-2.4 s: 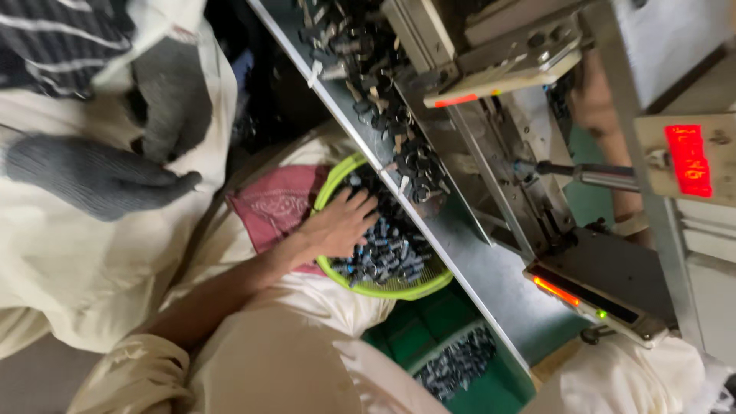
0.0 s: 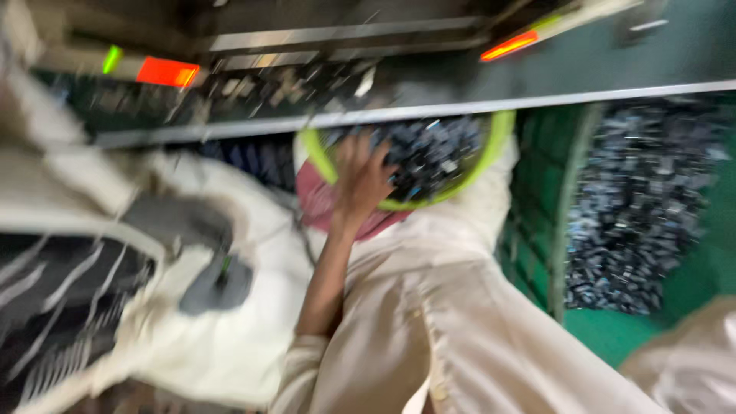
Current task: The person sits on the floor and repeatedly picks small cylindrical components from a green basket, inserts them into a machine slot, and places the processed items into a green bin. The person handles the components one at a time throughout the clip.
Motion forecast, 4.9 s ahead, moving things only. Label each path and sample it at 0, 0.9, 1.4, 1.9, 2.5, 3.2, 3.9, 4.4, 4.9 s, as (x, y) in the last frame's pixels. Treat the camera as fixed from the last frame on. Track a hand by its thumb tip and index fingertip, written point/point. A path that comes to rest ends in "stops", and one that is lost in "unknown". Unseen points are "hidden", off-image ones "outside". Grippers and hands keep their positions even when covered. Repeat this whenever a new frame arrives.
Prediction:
small grey lock cylinder with blue cap: hidden hidden (426, 149) (414, 163) (426, 145) hidden hidden hidden hidden
small grey lock cylinder with blue cap: hidden hidden hidden hidden hidden hidden (388, 158) (410, 153) hidden
black-headed key: hidden hidden (384, 180) (388, 177) (340, 186) (348, 182) (356, 178) (327, 177) (297, 176)
left hand: (399, 166)/(389, 139) (368, 164)/(376, 155) (392, 180)/(387, 169) (399, 177)/(396, 169) (345, 194)/(341, 187) (329, 170)/(332, 172) (369, 179)/(360, 170) (356, 257)/(335, 236) unknown
right hand: (575, 59)/(585, 29) (419, 164)/(416, 156) (435, 138)/(424, 139) (426, 158)/(439, 153) (416, 154)/(430, 134) outside (394, 161)/(406, 148) (403, 159)/(417, 138) (415, 6)/(410, 6)

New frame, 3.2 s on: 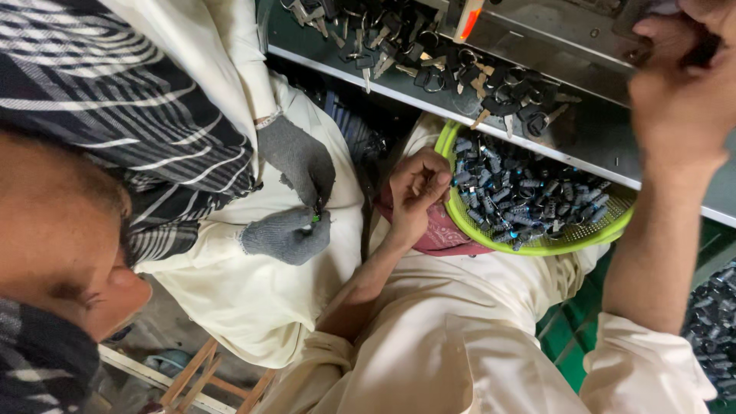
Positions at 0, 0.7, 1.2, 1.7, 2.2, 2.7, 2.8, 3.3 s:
small grey lock cylinder with blue cap: hidden (511, 192) (526, 197) hidden hidden hidden hidden hidden
black-headed key: (467, 197) (472, 196) (447, 182) (419, 167) (391, 152) (432, 174) (444, 180) (487, 202)
left hand: (445, 175)/(444, 179) (483, 203)/(483, 192) (465, 275)/(456, 245) unknown
right hand: (694, 49)/(683, 35) (509, 197)/(528, 191) (518, 199)/(539, 185) (615, 65)/(616, 63) (612, 155)/(604, 145) (499, 179)/(496, 166) (509, 181)/(510, 171) (523, 204)/(516, 200)

